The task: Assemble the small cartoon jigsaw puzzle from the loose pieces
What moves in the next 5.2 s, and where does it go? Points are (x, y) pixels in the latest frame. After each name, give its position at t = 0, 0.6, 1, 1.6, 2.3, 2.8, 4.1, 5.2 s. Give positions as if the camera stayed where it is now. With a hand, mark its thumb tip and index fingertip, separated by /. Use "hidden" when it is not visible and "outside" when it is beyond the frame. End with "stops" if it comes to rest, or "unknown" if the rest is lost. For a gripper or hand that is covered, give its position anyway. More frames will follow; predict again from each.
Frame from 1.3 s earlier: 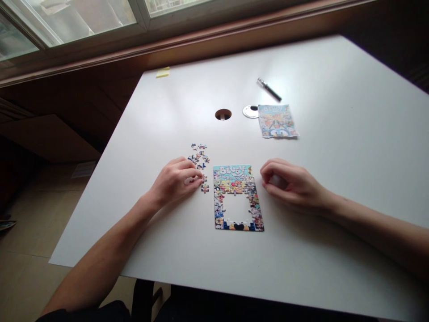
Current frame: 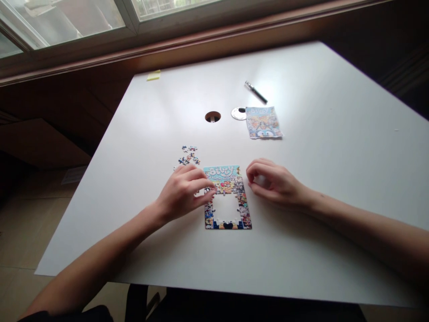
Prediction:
multicolored jigsaw piece: (214, 190) (233, 195) stops
left hand: (214, 190)/(213, 189) (231, 197)/(231, 196) (231, 198)/(231, 195) (228, 200)/(236, 198) (229, 210)/(235, 200) (222, 204)/(219, 203) (183, 172)/(193, 161) (168, 163)/(175, 165)
right hand: (254, 184)/(253, 184) (252, 187)/(247, 187) (250, 197)/(239, 198) (249, 196)/(235, 197) (254, 193)/(236, 196) (251, 193)/(236, 196) (253, 188)/(247, 188) (253, 188)/(247, 190)

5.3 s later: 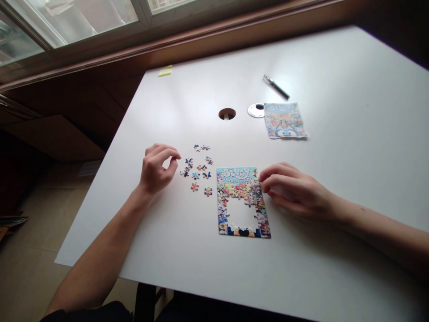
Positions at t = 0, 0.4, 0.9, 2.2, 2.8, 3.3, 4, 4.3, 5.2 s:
pink and orange jigsaw piece: (194, 187) (194, 187) (194, 187) (195, 188) (199, 189) (199, 189) (207, 196) (228, 208) (231, 201)
left hand: (174, 158)/(179, 161) (181, 163)/(187, 161) (189, 168)/(200, 163) (195, 188)/(193, 189) (196, 189)/(195, 190) (194, 188)/(195, 189) (205, 196)/(206, 196) (226, 206)/(226, 205) (229, 200)/(227, 200)
right hand: (272, 194)/(266, 194) (271, 194)/(265, 194) (272, 194)/(265, 194) (271, 195)/(265, 193) (271, 195)/(265, 194) (270, 196)/(265, 195) (271, 195)/(265, 195) (269, 199)/(262, 198) (261, 226)/(237, 200)

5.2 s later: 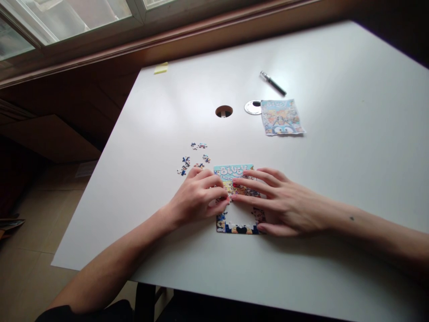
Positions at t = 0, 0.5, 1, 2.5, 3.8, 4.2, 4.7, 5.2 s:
left hand: (227, 198)/(225, 199) (223, 208)/(231, 203) (225, 209)/(228, 206) (181, 177)/(178, 177) (179, 177)/(174, 176) (180, 176)/(175, 175) (179, 177)/(173, 174) (178, 179)/(172, 177)
right hand: (259, 223)/(234, 198) (260, 224)/(234, 197) (259, 224)/(234, 197) (269, 192)/(276, 194) stops

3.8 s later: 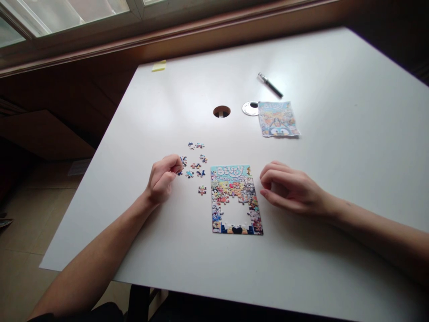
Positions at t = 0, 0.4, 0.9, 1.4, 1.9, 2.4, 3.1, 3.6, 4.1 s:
left hand: (176, 177)/(171, 175) (176, 176)/(172, 175) (175, 176)/(169, 174) (174, 179)/(168, 176) (174, 179)/(168, 175) (178, 177)/(177, 177) (182, 183)/(185, 185) (172, 162)/(177, 162) (184, 167)/(182, 167)

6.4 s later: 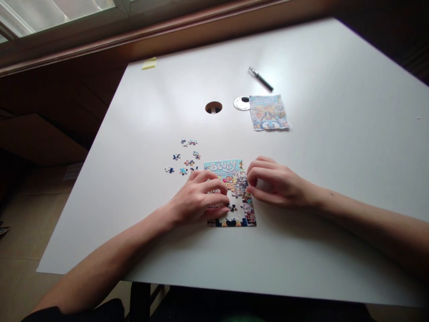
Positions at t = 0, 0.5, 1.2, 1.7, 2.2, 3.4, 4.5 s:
dark blue and white jigsaw piece: (233, 207) (232, 209) (229, 203) (231, 206) (228, 203) (229, 192) (228, 191)
left hand: (229, 207)/(227, 204) (225, 205)/(230, 203) (226, 205)/(228, 205) (227, 205)/(228, 203) (228, 206)/(225, 202) (227, 195)/(227, 192) (219, 199)/(224, 198)
right hand: (251, 189)/(257, 190) (252, 189)/(257, 190) (251, 188)/(257, 189) (251, 189)/(256, 190) (251, 191)/(253, 190) (248, 199)/(232, 194) (248, 199)/(234, 194)

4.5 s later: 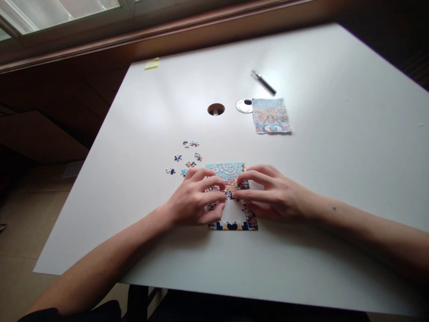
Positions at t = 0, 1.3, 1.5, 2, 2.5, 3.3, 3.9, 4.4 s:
left hand: (221, 202)/(225, 201) (208, 202)/(220, 198) (207, 202)/(222, 197) (208, 204)/(223, 198) (206, 205)/(221, 197) (205, 202)/(218, 194) (157, 157)/(162, 157) (180, 167)/(186, 166)
right hand: (250, 202)/(235, 197) (251, 202)/(235, 197) (250, 201)/(235, 196) (250, 201)/(236, 196) (250, 201)/(235, 196) (252, 204)/(236, 195) (255, 196)/(246, 191) (256, 183)/(261, 185)

